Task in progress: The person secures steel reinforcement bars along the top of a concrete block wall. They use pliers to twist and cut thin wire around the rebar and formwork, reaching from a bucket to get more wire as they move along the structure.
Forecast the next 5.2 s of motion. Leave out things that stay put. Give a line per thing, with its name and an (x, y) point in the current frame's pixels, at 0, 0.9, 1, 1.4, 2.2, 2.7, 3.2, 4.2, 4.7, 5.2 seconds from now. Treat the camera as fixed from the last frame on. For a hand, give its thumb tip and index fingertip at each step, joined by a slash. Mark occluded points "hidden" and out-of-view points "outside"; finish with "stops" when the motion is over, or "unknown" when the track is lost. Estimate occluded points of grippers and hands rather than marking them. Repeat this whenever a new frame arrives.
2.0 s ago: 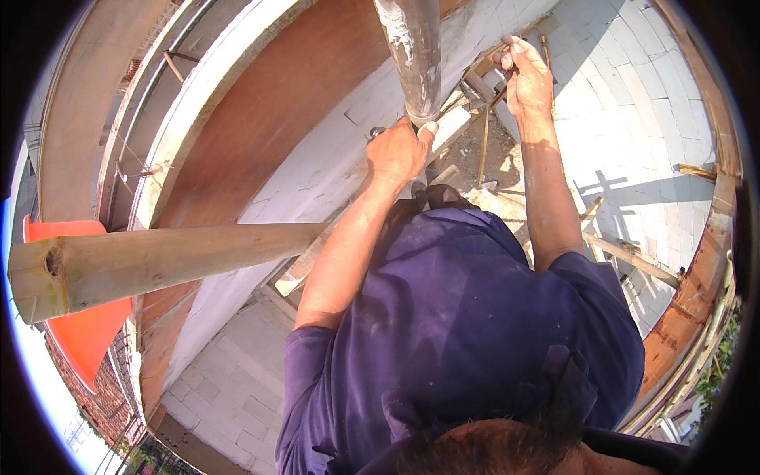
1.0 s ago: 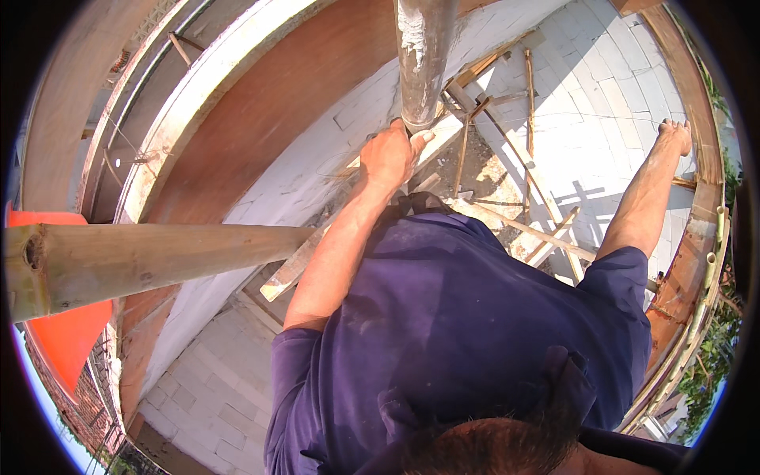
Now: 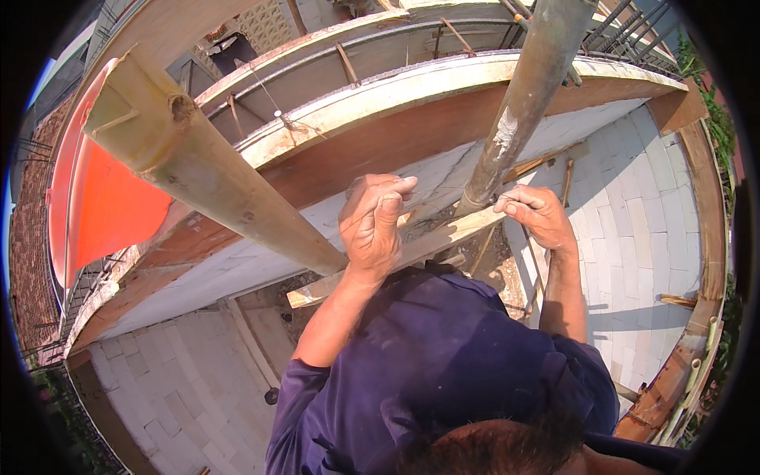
thin tie wire: hidden hidden hidden (415, 190) (459, 165) (444, 161) (444, 192) outside outside outside
left hand: (404, 193)/(414, 180) (376, 296)/(466, 240) (323, 272)/(449, 197) (445, 225)/(438, 197) (423, 135)/(423, 129) (371, 132)/(374, 124) (392, 140)/(402, 137) (68, 134)/(75, 110) (107, 156)/(111, 146) (102, 148)/(102, 150)
right hand: (507, 206)/(500, 207) (610, 163)/(593, 143) (604, 173)/(593, 147) (423, 209)/(421, 184) (517, 190)/(505, 191) (526, 184)/(510, 195) (480, 237)/(471, 192) outside unknown

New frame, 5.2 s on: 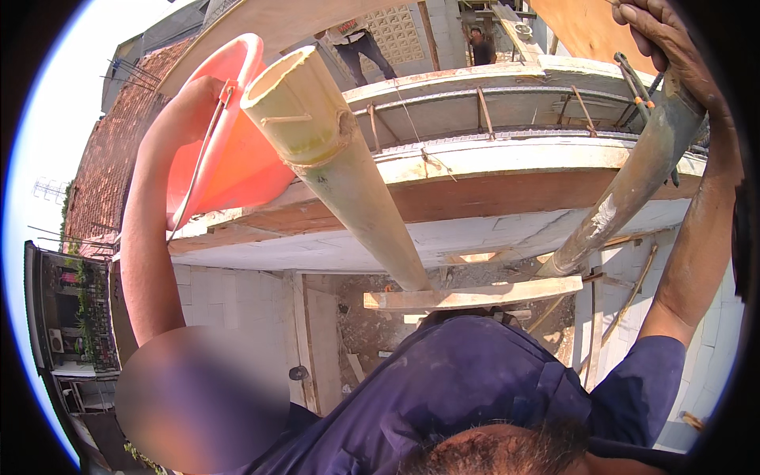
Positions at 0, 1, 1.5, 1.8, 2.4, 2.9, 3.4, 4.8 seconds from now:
thin tie wire: (594, 2) outside outside outside (591, 27) (599, 51) (599, 61) hidden
long-handled pliers: (641, 97) (641, 97) (641, 97) (641, 97) (641, 97) (641, 97) (641, 97) (658, 60)
steel nail: hidden (45, 218) (171, 99) (342, 43) (544, 64) (580, 26) (568, 32) hidden
left hand: (228, 108)/(228, 110) (45, 222)/(52, 189) (320, 457)/(338, 450) (281, 472)/outside (555, 80)/(548, 76) (589, 44)/(582, 37) (578, 47)/(574, 42) (586, 56)/(574, 48)
right hand: (634, 20)/(622, 16) (615, 5)/(609, 12) (641, 51)/(620, 25) (639, 41)/(620, 21) unknown

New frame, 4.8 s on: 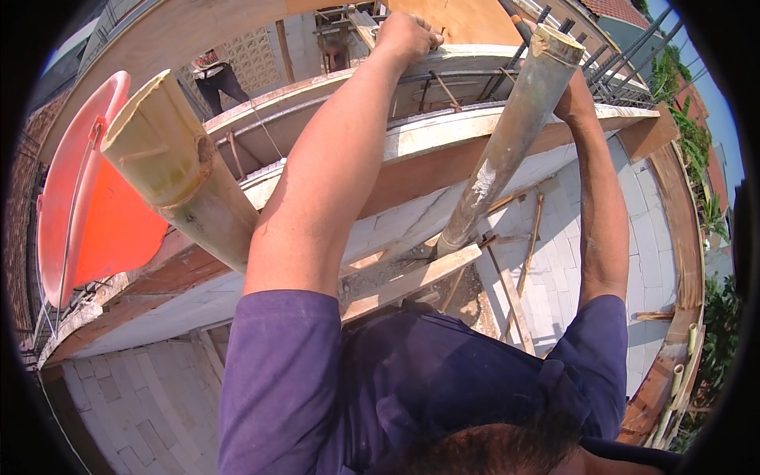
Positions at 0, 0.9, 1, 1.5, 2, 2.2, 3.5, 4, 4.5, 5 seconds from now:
long-handled pliers: (522, 26) (546, 13) (493, 51) (531, 14) (539, 14) (570, 3) (633, 101) (617, 69) (590, 87) (574, 101)
left hand: (443, 39)/(430, 35) (428, 71)/(401, 55) (427, 76)/(402, 59) (417, 87)/(404, 69) (426, 85)/(409, 68) unknown
right hand: (529, 68)/(525, 52) (534, 54)/(532, 30) (528, 71)/(527, 44) (532, 63)/(530, 35) (544, 55)/(546, 38) (548, 49)/(555, 28) (610, 101)/(616, 86) (607, 86)/(619, 62) (595, 115)/(598, 88) (571, 135)/(586, 103)

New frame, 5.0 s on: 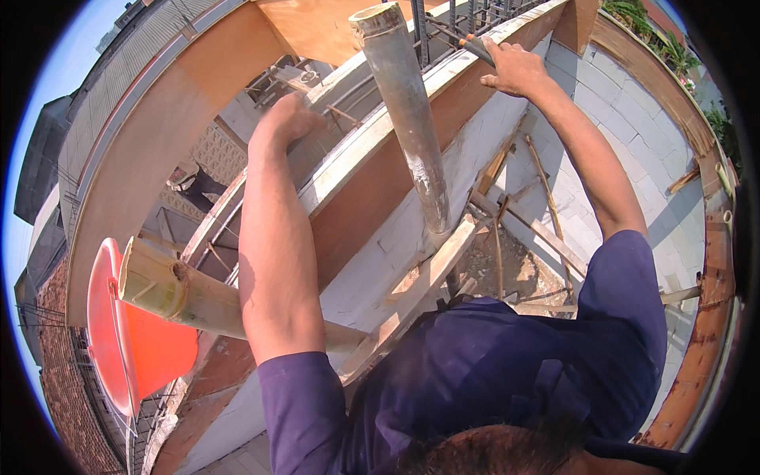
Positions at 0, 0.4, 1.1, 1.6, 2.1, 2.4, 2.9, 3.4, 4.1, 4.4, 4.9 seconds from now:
thin tie wire: hidden hidden hidden hidden hidden (359, 83) (326, 75) (342, 68) (335, 70) (342, 77) (347, 84)
left hand: (326, 127)/(312, 108) (327, 124)/(314, 117) (308, 63)/(306, 58) (325, 65)/(324, 61) (336, 75)/(330, 69) (337, 79)/(328, 72) (334, 79)/(331, 75) (334, 79)/(328, 72) (333, 71)/(330, 69) (331, 70)/(329, 72) (328, 70)/(327, 77)
right hand: (493, 73)/(487, 35) (508, 41)/(500, 29) (430, 51)/(412, 45) (410, 71)/(385, 66) (381, 87)/(368, 70) (373, 79)/(365, 70) (327, 74)/(318, 73) (352, 67)/(347, 59) (362, 73)/(341, 67) (365, 79)/(351, 75) (371, 82)/(360, 80)

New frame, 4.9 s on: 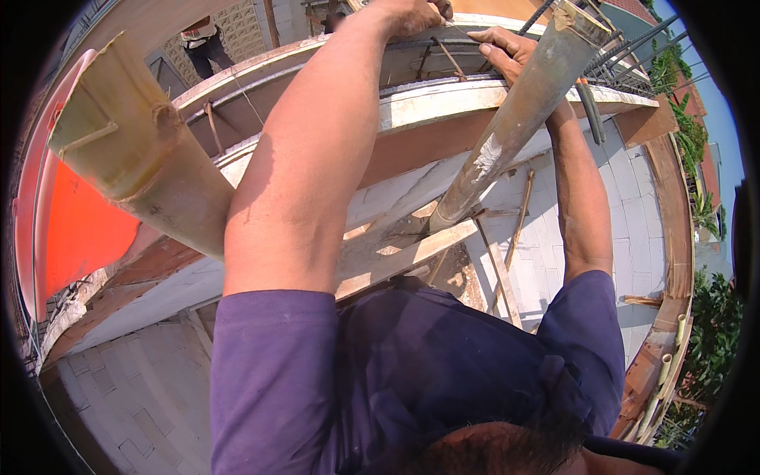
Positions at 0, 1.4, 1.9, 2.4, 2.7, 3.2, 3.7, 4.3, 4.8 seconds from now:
thin tie wire: (457, 32) hidden hidden (507, 131) hidden hidden hidden hidden hidden
left hand: (447, 7)/(439, 12) (461, 103)/(472, 43) (476, 110)/(487, 75) (471, 108)/(500, 81) (474, 107)/(500, 81) (472, 100)/(493, 75) (464, 106)/(491, 77) (472, 105)/(497, 85) (486, 105)/(499, 85)
right hand: (486, 48)/(474, 38) (511, 132)/(504, 121) (513, 137)/(511, 130) (514, 136)/(504, 127) (509, 139)/(503, 128) (499, 135)/(494, 129) (494, 138)/(487, 133) (532, 132)/(546, 113) (526, 28)/(609, 21)

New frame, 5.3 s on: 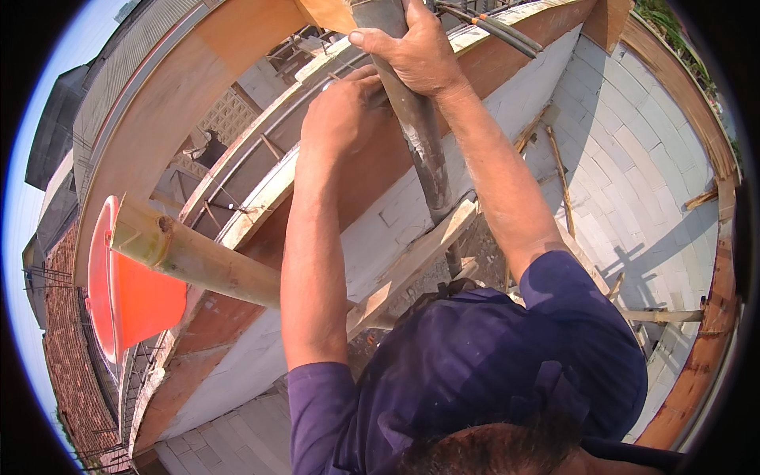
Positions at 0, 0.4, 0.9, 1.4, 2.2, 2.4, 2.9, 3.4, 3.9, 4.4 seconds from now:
left hand: (392, 104)/(395, 78) (393, 101)/(397, 80) (387, 208)/(374, 182) (114, 273)/(116, 262) (131, 265)/(136, 260) (115, 249)/(120, 251) (89, 245)/(94, 244) unknown
right hand: (361, 23)/outside (373, 27)/outside (384, 24)/(390, 1) (374, 28)/(382, 4) (391, 25)/outside (397, 26)/(399, 10) (396, 25)/(399, 6) (393, 28)/(390, 18) (453, 104)/(449, 101) (447, 19)/(439, 21)

